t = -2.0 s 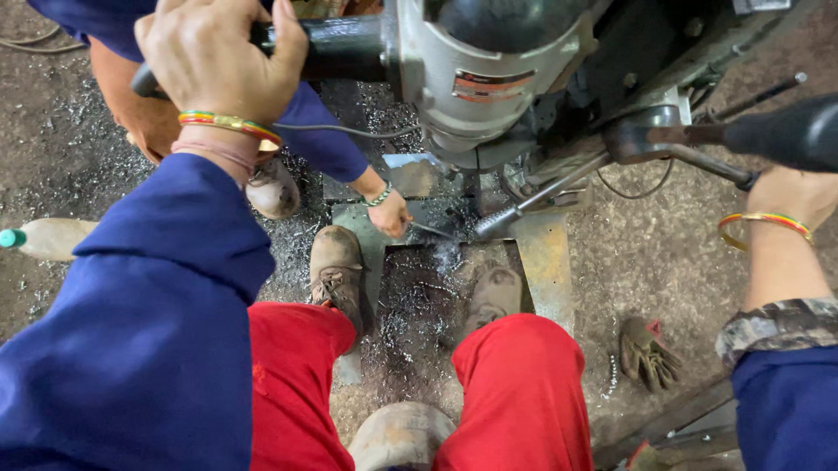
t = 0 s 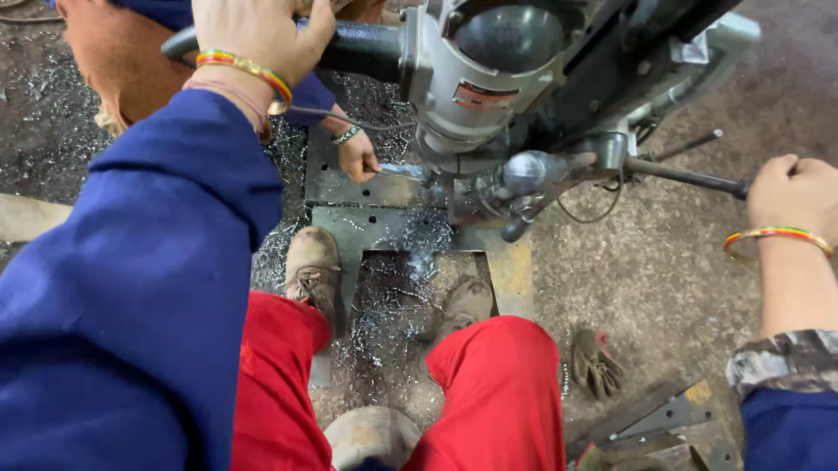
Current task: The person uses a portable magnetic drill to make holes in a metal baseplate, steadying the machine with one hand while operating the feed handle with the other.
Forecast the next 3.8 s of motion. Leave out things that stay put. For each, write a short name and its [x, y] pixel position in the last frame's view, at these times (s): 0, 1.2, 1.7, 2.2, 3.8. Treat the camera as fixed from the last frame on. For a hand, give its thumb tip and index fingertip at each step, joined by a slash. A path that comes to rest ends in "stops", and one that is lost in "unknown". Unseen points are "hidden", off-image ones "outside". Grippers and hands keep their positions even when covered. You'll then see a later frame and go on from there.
three-spoke drill feed handle: [602, 157] [610, 145] [618, 144] [627, 142] [605, 157]
right hand: [777, 182]/[766, 188] [813, 100]/[795, 117] unknown

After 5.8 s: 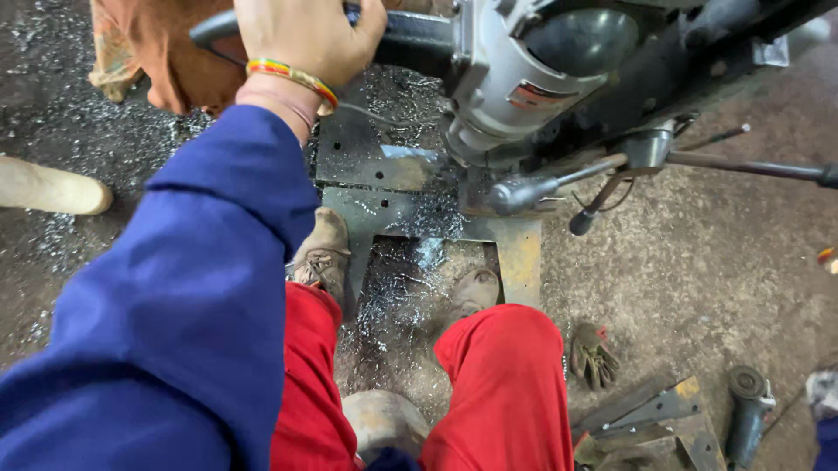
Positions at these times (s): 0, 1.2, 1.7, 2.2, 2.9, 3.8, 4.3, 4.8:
grey magnetic drill: [583, 79] [578, 74] [576, 77] [574, 77] [561, 91] [557, 100] [575, 94] [589, 87]
three-spoke drill feed handle: [644, 153] [638, 139] [605, 166] [666, 132] [680, 156] [680, 156] [680, 156] [660, 155]
left hand: [368, 2]/[345, 4] [376, 4]/[353, 9] [376, 6]/[356, 8] [375, 3]/[344, 17] [340, 11]/[315, 30] [338, 25]/[319, 43] [350, 20]/[330, 40] [358, 23]/[337, 42]
right hand: [741, 79]/[749, 120] [713, 127]/[724, 160] [636, 148]/[659, 175] [545, 156]/[568, 168] [692, 264]/[696, 264] [705, 269]/[712, 258] [673, 194]/[691, 168] [532, 184]/[541, 189]

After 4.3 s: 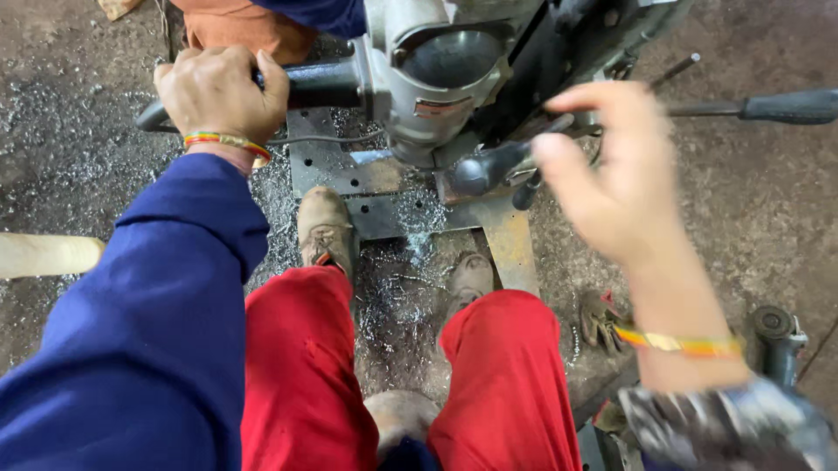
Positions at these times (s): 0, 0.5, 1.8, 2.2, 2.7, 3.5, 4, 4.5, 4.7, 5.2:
grey magnetic drill: [484, 79] [470, 71] [472, 59] [471, 63] [468, 64] [474, 58] [464, 66] stops
three-spoke drill feed handle: [587, 120] [569, 117] [570, 114] [573, 114] [568, 114] [572, 110] [563, 116] [573, 111] stops
right hand: [549, 153]/[560, 124] [438, 171]/[453, 174] [433, 159]/[452, 178] [431, 159]/[447, 178] [433, 158]/[448, 176] [428, 154]/[446, 179] stops

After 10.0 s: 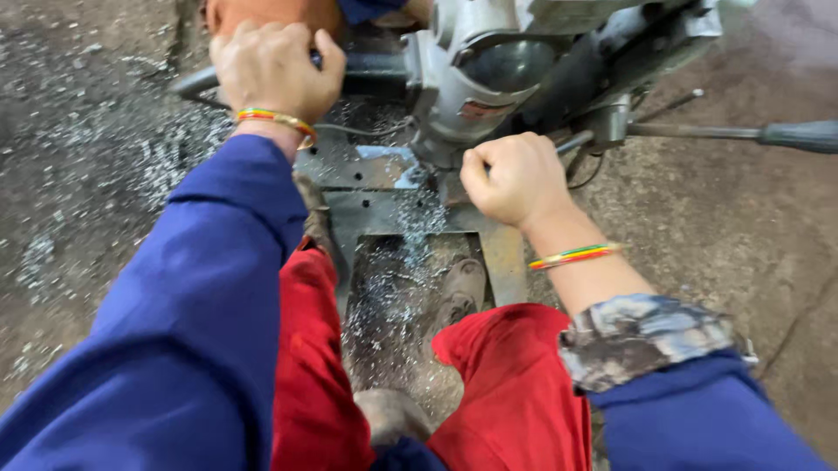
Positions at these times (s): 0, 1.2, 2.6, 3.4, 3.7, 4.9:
three-spoke drill feed handle: [605, 127] [592, 137] [603, 135] [606, 131] [602, 128] [627, 125]
left hand: [312, 44]/[298, 62] [314, 49]/[297, 70] [310, 62]/[298, 78] [322, 47]/[306, 70] [320, 44]/[303, 67] [341, 48]/[305, 76]
right hand: [472, 158]/[488, 180] [461, 184]/[472, 197] [445, 190]/[467, 203] [449, 188]/[461, 192] [449, 187]/[466, 194] [454, 187]/[471, 195]

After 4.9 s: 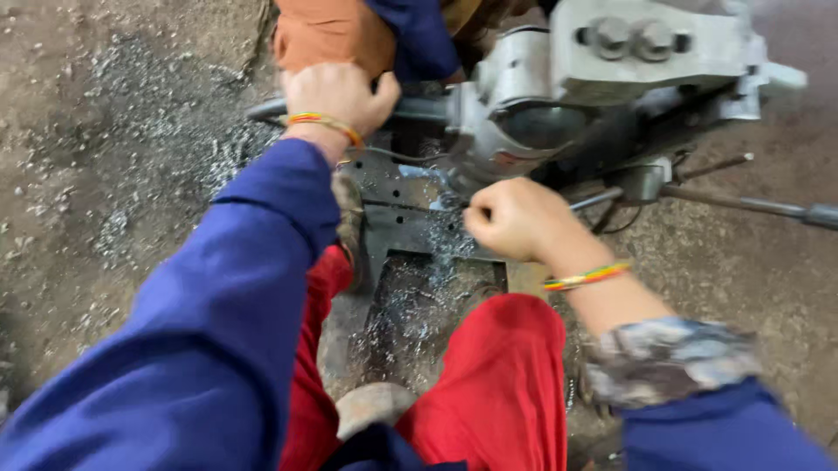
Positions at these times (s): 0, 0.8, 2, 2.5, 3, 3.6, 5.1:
grey magnetic drill: [560, 120] [547, 125] [523, 99] [521, 101] [524, 103] [527, 101] [519, 105]
three-spoke drill feed handle: [639, 184] [636, 187] [580, 171] stops
left hand: [387, 80]/[350, 99] [361, 75]/[335, 99] [358, 77]/[341, 99] [363, 79]/[344, 101] [361, 77]/[339, 98] [366, 77]/[344, 101] [365, 83]/[341, 103]
right hand: [472, 218]/[488, 226] [457, 222]/[474, 234] [463, 223]/[478, 227] [461, 232]/[478, 237] stops

